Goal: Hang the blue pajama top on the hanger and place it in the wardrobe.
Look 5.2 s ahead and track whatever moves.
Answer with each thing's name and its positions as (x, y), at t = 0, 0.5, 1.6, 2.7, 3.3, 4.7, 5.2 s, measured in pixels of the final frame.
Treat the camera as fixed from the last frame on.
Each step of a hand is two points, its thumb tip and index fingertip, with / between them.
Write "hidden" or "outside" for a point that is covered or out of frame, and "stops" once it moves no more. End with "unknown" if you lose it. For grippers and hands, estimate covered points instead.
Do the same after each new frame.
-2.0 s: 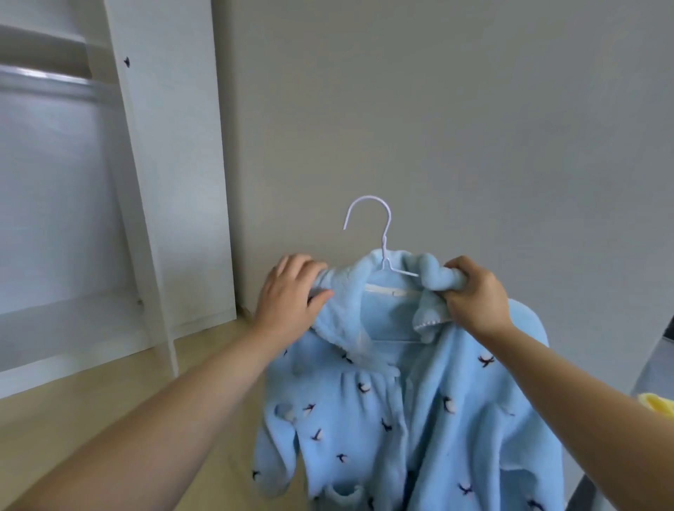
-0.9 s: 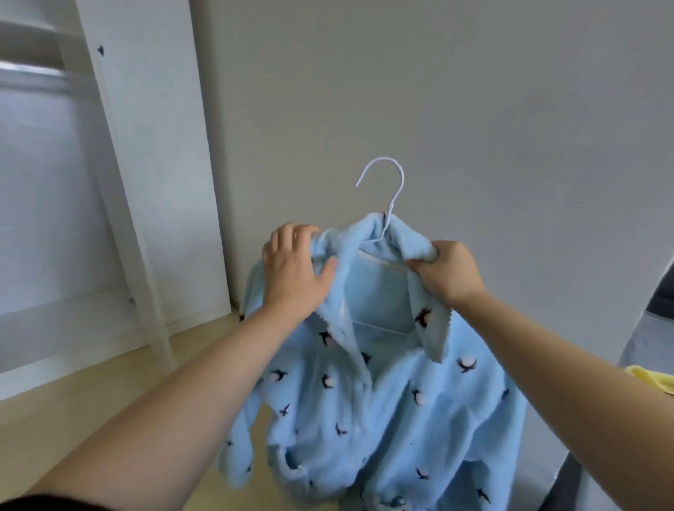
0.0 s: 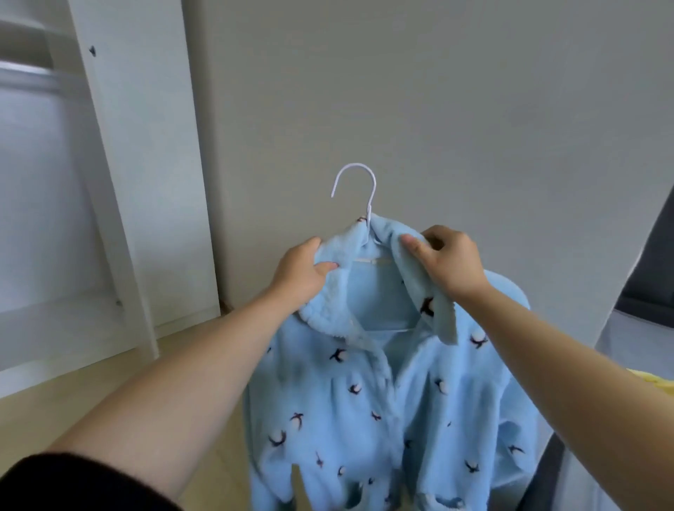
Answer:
light blue fleece pajama top: (384, 390) (413, 314) outside outside outside outside outside
white wire hanger: (370, 221) outside (359, 383) hidden hidden hidden hidden
left hand: (333, 261)/(319, 261) (359, 88)/(335, 79) (329, 440)/(314, 427) (356, 473)/(347, 439) (360, 458)/(346, 439) (362, 488)/(353, 463) (365, 494)/(362, 455)
right hand: (404, 239)/(422, 254) (516, 75)/(539, 89) (420, 446)/(422, 438) (422, 484)/(416, 464) (424, 453)/(429, 481) outside outside

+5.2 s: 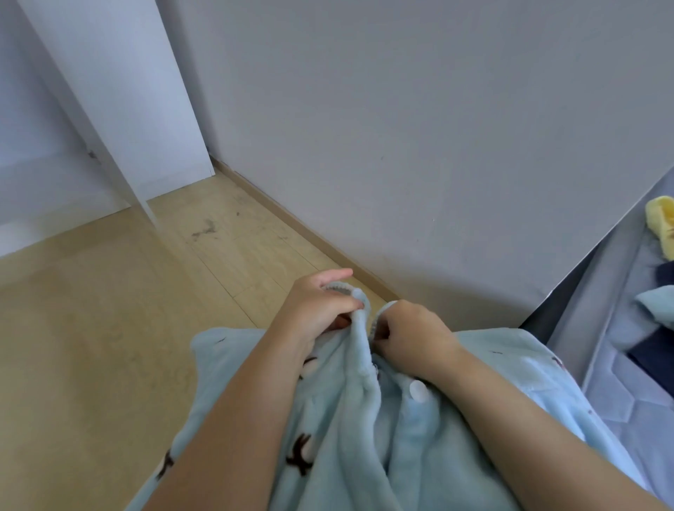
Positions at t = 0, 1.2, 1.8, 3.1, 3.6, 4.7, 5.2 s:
left hand: (359, 306)/(357, 272) (372, 313)/(382, 283) (369, 323)/(373, 294) (370, 333)/(376, 299) (380, 335)/(391, 301) (373, 346)/(365, 350) (364, 342)/(368, 346)
right hand: (371, 337)/(380, 347) (377, 321)/(381, 333) (382, 336)/(381, 331) (375, 338)/(377, 327) (380, 331)/(383, 336) (374, 354)/(375, 350) (369, 355)/(373, 350)

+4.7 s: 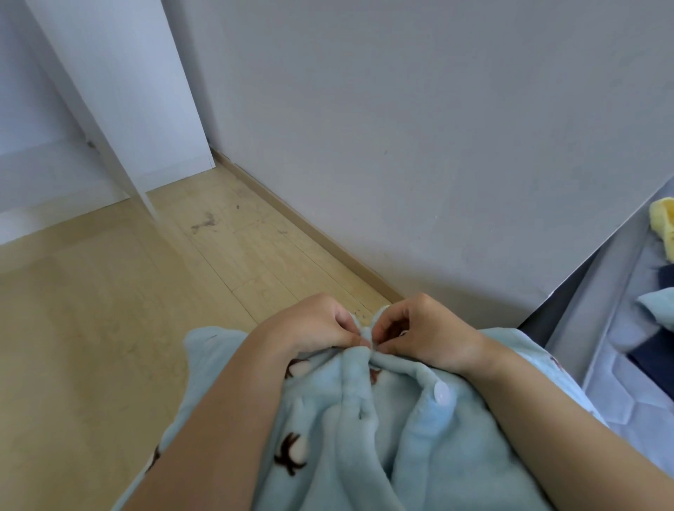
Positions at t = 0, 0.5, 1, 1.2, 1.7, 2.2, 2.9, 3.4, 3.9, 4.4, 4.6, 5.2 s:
light blue fleece pajama top: (379, 427) (380, 426) (381, 421) (380, 417) (379, 410) (381, 405) (384, 406) (390, 440) (393, 510) (392, 490) (390, 484) (389, 482)
left hand: (374, 343)/(365, 347) (364, 338)/(368, 343) (365, 330)/(371, 331) (366, 323)/(374, 321) (370, 316)/(373, 314) (367, 306)/(372, 311) (365, 302)/(358, 307) (379, 320)/(371, 324) (373, 456)/(338, 446) (360, 353)/(364, 361) (363, 345)/(370, 355) (374, 368)/(388, 362)
right hand: (374, 351)/(375, 347) (369, 353)/(373, 348) (369, 336)/(374, 324) (365, 329)/(365, 312) (378, 322)/(381, 315) (396, 292)/(392, 313) (374, 306)/(378, 313) (399, 339)/(421, 358) (403, 424)/(419, 420) (398, 386)/(408, 395) (386, 372)/(394, 376) (382, 379)/(383, 367)

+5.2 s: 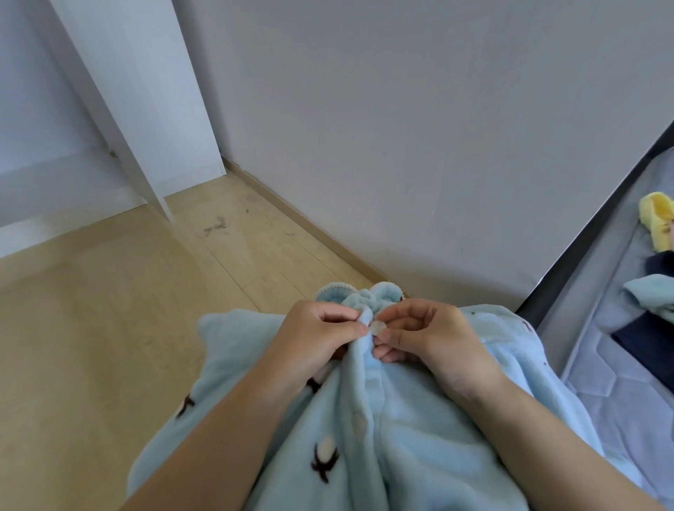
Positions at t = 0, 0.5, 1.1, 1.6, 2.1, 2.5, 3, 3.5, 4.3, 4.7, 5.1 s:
light blue fleece pajama top: (379, 416) (379, 414) (375, 411) (372, 412) (376, 412) (371, 410) (374, 407) (368, 399) (371, 368) (362, 135) outside
white wire hanger: hidden hidden hidden hidden hidden hidden hidden hidden (355, 219) outside hidden
left hand: (367, 326)/(378, 318) (364, 325)/(373, 332) (366, 330)/(372, 336) (365, 335)/(371, 339) (365, 335)/(370, 339) (367, 315)/(366, 325) (358, 316)/(350, 319) (332, 286)/(335, 292) (297, 255)/(280, 273) outside outside
right hand: (374, 336)/(374, 325) (371, 335)/(377, 322) (362, 347)/(354, 323) (364, 354)/(366, 334) (369, 349)/(379, 338) (392, 302)/(385, 321) (378, 310)/(373, 321) (390, 300)/(388, 315) (408, 259)/(419, 261) outside outside

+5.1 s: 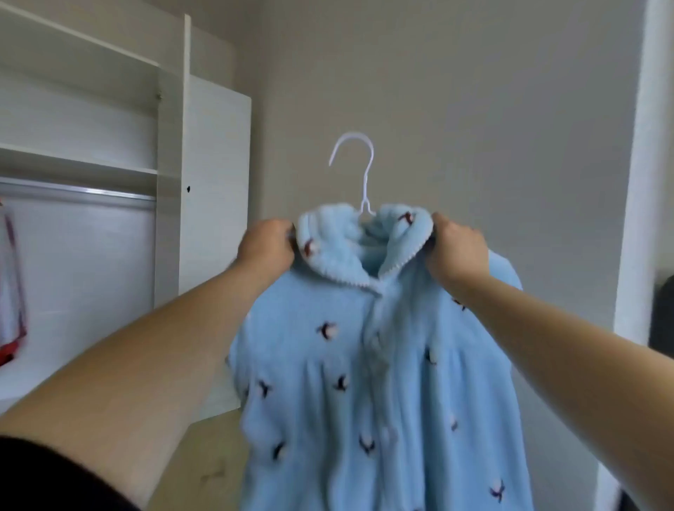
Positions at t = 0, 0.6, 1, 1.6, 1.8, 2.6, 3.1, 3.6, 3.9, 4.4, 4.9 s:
light blue fleece pajama top: (379, 363) (339, 364) (320, 324) (267, 242) (227, 247) (91, 258) (65, 253) (33, 247) (33, 253) (48, 250) (48, 250)
white wire hanger: (365, 202) (322, 250) (310, 243) (238, 173) (205, 171) (113, 183) (64, 179) (50, 186) stops
left hand: (286, 242)/(291, 250) (270, 283)/(273, 289) (270, 260)/(273, 264) (211, 178)/(206, 163) (169, 166)/(173, 166) (89, 195)/(83, 205) (43, 192)/(42, 202) (33, 194)/(33, 201) (28, 213)/(27, 218) (65, 207)/(61, 194) (114, 211)/(111, 195)
right hand: (431, 240)/(430, 232) (373, 270)/(373, 267) (349, 259)/(348, 256) (254, 167)/(257, 181) (221, 173)/(217, 177) (101, 194)/(93, 195) (61, 191)/(52, 191) (61, 196)/(60, 200) (74, 203)/(74, 208) (95, 204)/(102, 201) (133, 210)/(139, 205)

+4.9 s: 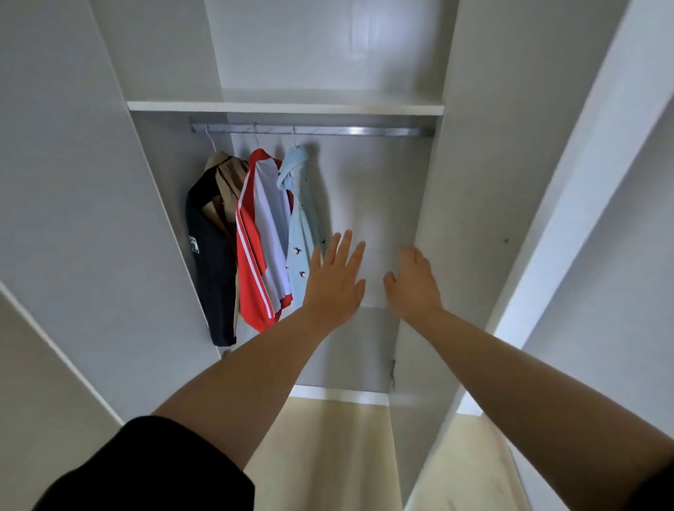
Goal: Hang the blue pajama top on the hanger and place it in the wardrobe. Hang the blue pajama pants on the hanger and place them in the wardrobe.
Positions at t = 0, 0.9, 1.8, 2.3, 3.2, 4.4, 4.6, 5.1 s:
left hand: (361, 276)/(358, 237) outside unknown

